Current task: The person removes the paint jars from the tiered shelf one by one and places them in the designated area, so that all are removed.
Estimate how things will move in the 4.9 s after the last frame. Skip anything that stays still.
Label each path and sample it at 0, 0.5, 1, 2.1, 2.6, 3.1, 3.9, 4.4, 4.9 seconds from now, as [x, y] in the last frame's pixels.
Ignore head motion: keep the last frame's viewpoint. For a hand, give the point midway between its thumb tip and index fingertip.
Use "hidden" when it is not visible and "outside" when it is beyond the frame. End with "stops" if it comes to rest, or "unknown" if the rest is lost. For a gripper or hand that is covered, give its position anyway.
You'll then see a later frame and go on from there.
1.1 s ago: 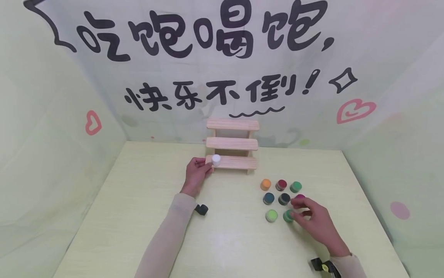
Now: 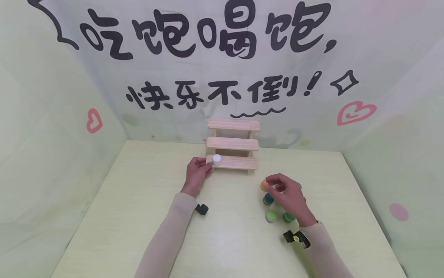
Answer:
white-lidded paint jar: [216, 160] [216, 160] [216, 160] [217, 160] [220, 162] [227, 166] [246, 177] [261, 183] [277, 190]
right hand: [267, 184] [249, 174] [232, 169] [216, 159] [220, 162] [227, 167] [245, 177] [260, 184] [278, 191]

